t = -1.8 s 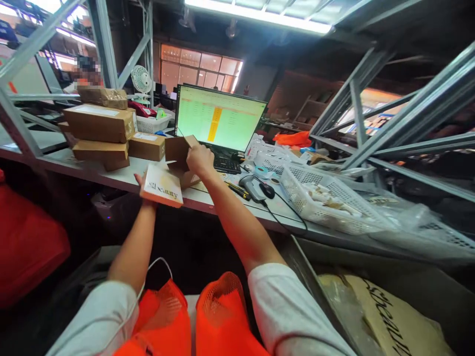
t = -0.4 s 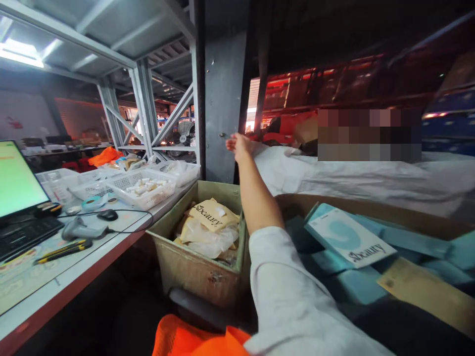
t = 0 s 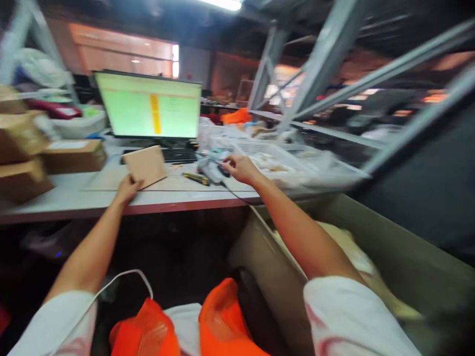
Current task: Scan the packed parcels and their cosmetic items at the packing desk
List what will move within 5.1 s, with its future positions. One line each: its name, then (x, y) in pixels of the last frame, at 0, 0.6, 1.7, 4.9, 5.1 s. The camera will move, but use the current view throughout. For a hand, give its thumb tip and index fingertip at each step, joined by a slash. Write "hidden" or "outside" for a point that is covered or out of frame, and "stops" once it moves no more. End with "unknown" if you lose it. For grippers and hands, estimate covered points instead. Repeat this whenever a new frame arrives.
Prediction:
brown parcel with shipping label: (16, 136) (16, 136) (16, 136) outside outside

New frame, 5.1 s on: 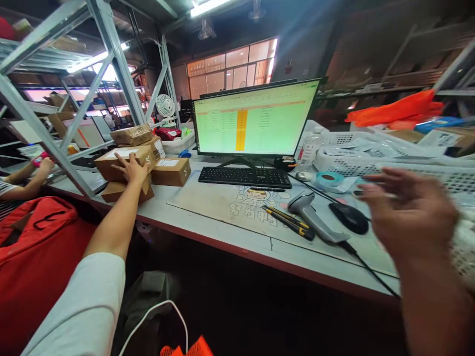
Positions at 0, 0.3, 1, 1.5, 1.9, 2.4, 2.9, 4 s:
grey barcode scanner: (313, 217) (313, 217) (313, 217) (305, 212) (289, 210) (296, 200) hidden hidden
brown parcel with shipping label: (126, 162) (138, 160) (173, 193) (198, 201) (215, 201) stops
yellow and black utility knife: (289, 222) (289, 222) (289, 222) (289, 222) (289, 222) (289, 222) (289, 222) (275, 207)
left hand: (150, 165)/(135, 155) (145, 167)/(138, 160) (160, 190)/(149, 180) (188, 206)/(170, 186) (203, 212)/(186, 187) (202, 215)/(192, 189) (203, 214)/(194, 194) (202, 214)/(196, 195)
right hand: (360, 187)/(379, 171) (337, 204)/(342, 195) (342, 217)/(347, 208) (301, 218)/(314, 212) (282, 224)/(290, 217) (289, 211)/(301, 211) (274, 189)/(272, 182) (261, 194)/(258, 200)

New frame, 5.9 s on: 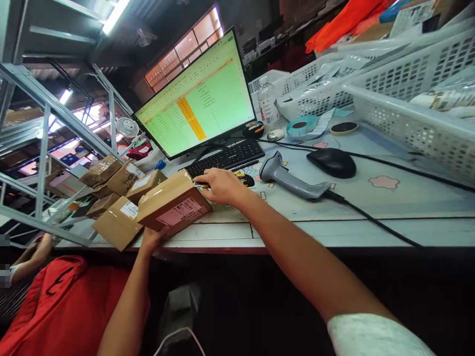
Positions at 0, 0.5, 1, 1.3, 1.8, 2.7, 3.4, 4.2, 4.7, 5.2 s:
brown parcel with shipping label: (174, 204) (153, 207) (157, 214) (155, 217) (142, 217) (172, 222) (183, 212) (171, 215) (171, 213) (166, 212)
yellow and black utility knife: (237, 180) (219, 186) (184, 214) (174, 216) (183, 241) (106, 208) (194, 183) (164, 225) stops
left hand: (169, 224)/(162, 212) (160, 223)/(136, 200) (164, 231)/(150, 202) (164, 232)/(151, 205) (154, 232)/(127, 208) (172, 252)/(143, 217) (164, 240)/(154, 210) (170, 218)/(159, 210) (169, 218)/(157, 212) (165, 215)/(156, 211)
right hand: (204, 188)/(193, 180) (211, 180)/(209, 162) (185, 205)/(178, 187) (184, 209)/(177, 188) (192, 224)/(186, 208) (157, 214)/(166, 210) (219, 191)/(224, 189) (183, 187)/(184, 178) (160, 176)/(176, 175) unknown

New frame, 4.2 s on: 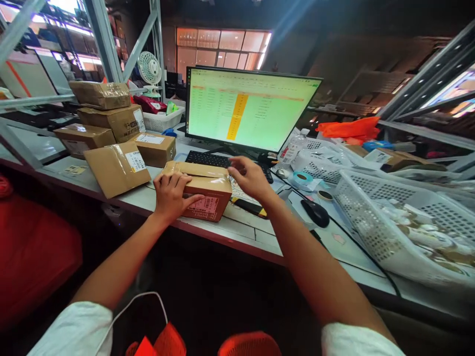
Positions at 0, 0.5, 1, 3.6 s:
brown parcel with shipping label: (197, 191) (198, 189) (200, 186) (255, 281)
right hand: (226, 173)/(224, 165) (206, 149)/(214, 156) unknown

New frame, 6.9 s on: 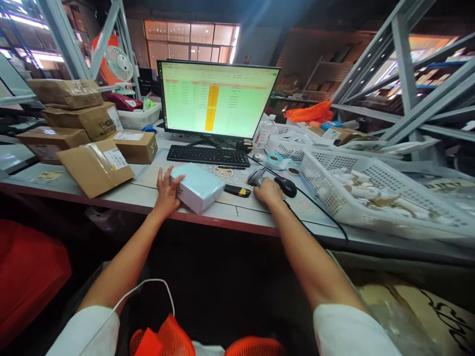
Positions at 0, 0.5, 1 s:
grey barcode scanner: (259, 179) (257, 175) (255, 170)
pale blue cosmetic box: (198, 187) (203, 189) (185, 167)
left hand: (177, 194)/(180, 175) (184, 196)/(180, 170) (176, 182)/(160, 170)

